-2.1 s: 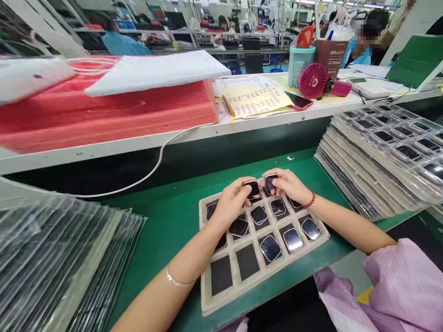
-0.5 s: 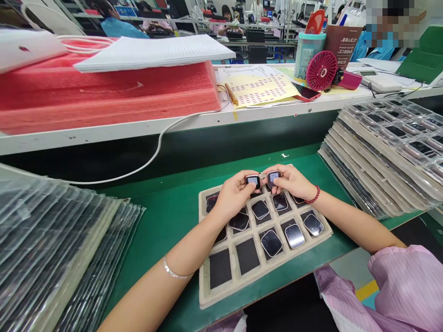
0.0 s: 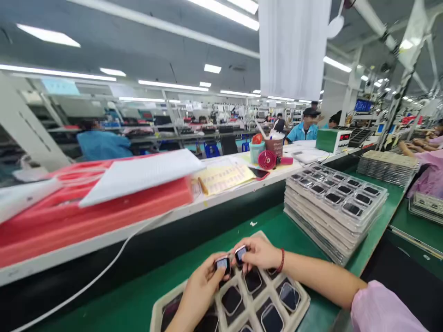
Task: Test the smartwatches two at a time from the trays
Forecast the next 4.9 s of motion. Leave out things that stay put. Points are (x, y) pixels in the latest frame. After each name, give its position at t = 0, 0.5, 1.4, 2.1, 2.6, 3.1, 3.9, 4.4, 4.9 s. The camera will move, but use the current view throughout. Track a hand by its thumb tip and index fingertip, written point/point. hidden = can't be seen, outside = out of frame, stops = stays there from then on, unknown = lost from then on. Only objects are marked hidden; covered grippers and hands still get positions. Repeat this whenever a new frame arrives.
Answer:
right hand: (234, 262)/(229, 255) (232, 260)/(227, 255) (241, 256)/(234, 250) (241, 259)/(230, 250) (240, 248)/(233, 247) (240, 254)/(231, 250) (239, 254)/(231, 254) (240, 261)/(228, 251) (241, 263)/(227, 253)

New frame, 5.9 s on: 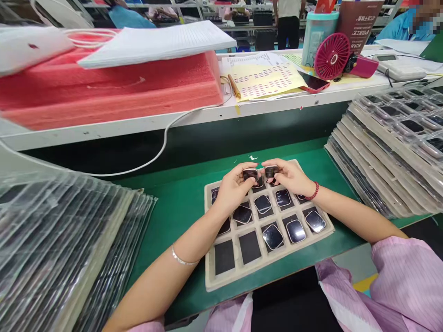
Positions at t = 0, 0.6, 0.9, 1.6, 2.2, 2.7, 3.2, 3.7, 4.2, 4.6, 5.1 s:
left hand: (257, 180)/(257, 166) (249, 185)/(255, 162) (254, 183)/(257, 162) (258, 180)/(256, 163) (261, 178)/(257, 170) (255, 169)/(256, 171) (258, 177)/(258, 167) (262, 179)/(262, 167) (257, 182)/(257, 166) (256, 180)/(257, 161) (254, 185)/(258, 163)
right hand: (275, 178)/(261, 166) (278, 177)/(263, 161) (274, 177)/(264, 161) (274, 177)/(263, 164) (273, 176)/(262, 165) (270, 176)/(267, 175) (271, 180)/(266, 176) (273, 179)/(269, 171) (274, 172)/(264, 168) stops

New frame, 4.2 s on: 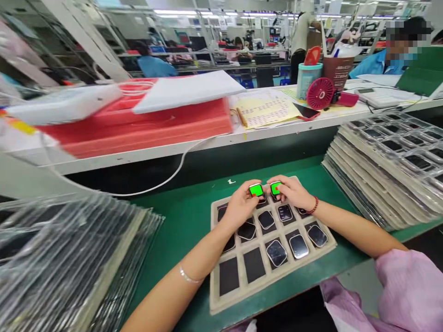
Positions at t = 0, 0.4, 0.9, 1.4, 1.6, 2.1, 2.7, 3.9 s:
left hand: (260, 199)/(261, 184) (260, 197)/(260, 180) (258, 202)/(261, 181) (261, 195)/(260, 186) (261, 199)/(259, 184) (261, 199)/(259, 183) (255, 187)/(258, 179) (262, 198)/(262, 183)
right hand: (276, 188)/(267, 185) (277, 194)/(266, 183) (277, 195)/(267, 183) (276, 194)/(265, 183) (276, 195)/(264, 181) (278, 197)/(265, 181) (274, 188)/(270, 173) (274, 196)/(270, 185)

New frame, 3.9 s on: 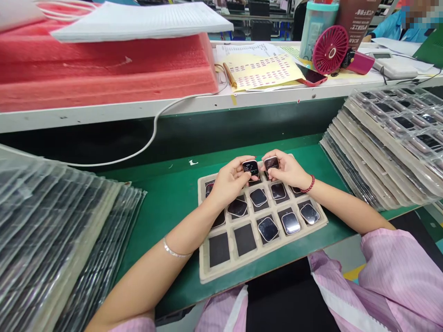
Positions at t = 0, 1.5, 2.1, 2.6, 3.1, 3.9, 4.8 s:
square smartwatch with black screen: (251, 168) (248, 172) (250, 169) (246, 218) (244, 192) (242, 167) hidden
square smartwatch with black screen: (271, 164) (271, 168) (271, 166) (274, 165) (270, 162) (277, 194) (392, 190)
left hand: (255, 176)/(255, 160) (256, 172)/(255, 165) (254, 177)/(255, 161) (231, 242)/(272, 199) unknown
right hand: (268, 175)/(264, 162) (268, 172)/(261, 163) (269, 177)/(262, 164) (271, 174)/(266, 160) (273, 156)/(263, 153) (293, 190)/(258, 182) (431, 226)/(335, 155)

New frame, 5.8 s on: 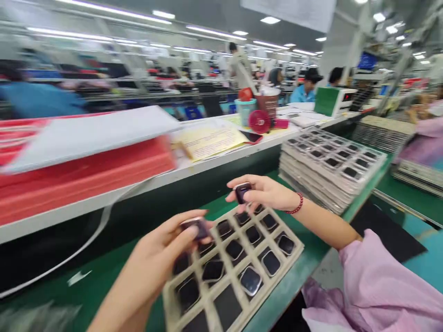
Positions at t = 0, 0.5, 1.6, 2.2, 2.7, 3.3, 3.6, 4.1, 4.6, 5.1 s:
square smartwatch with black screen: hidden (187, 222) (200, 223) (200, 223) (200, 221) (194, 236) outside outside stops
square smartwatch with black screen: (243, 193) (224, 203) (221, 211) (220, 212) (220, 210) (221, 226) (224, 308) stops
square smartwatch with black screen: (271, 263) (271, 263) (271, 263) (271, 263) (271, 263) (271, 263) (271, 263) (271, 263) (271, 259) (263, 233)
right hand: (239, 201)/(226, 187) (224, 212)/(210, 202) (223, 214)/(212, 206) (223, 217)/(211, 207) (222, 216)/(210, 204) (223, 231)/(211, 226) (220, 300)/(219, 297) (272, 243)/(271, 242) (274, 257)/(275, 250) (260, 239)/(260, 230)

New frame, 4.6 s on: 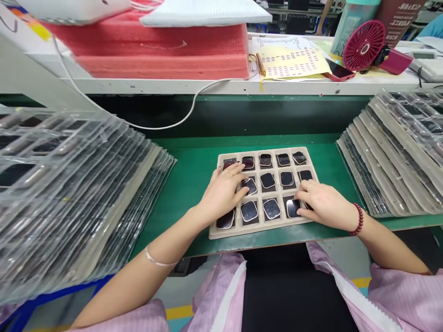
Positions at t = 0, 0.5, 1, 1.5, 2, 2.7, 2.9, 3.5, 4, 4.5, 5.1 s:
square smartwatch with black screen: (271, 208) (276, 212) (264, 146) (263, 140) (264, 144) (263, 148) (264, 146) (264, 148) (264, 149) (263, 147) (260, 145)
square smartwatch with black screen: (293, 207) (300, 183) (284, 140) (279, 138) (279, 142) (284, 146) (283, 143) (281, 146) stops
left hand: (249, 188)/(251, 181) (279, 212)/(279, 210) (274, 149)/(272, 140) (265, 138)/(266, 129) (268, 149)/(269, 139) (268, 146)/(269, 145) (269, 152)/(269, 143) (269, 151)/(269, 145) (271, 151)/(270, 146) (268, 156)/(269, 144) (267, 153)/(266, 141)
right hand: (298, 208)/(301, 204) (295, 187)/(298, 179) (279, 143)/(277, 137) (282, 142)/(276, 133) (280, 147)/(275, 136) (281, 146)/(276, 142) (279, 150)/(275, 141) (277, 151)/(274, 143) (276, 151)/(274, 144) (279, 154)/(274, 141) (279, 155)/(273, 141)

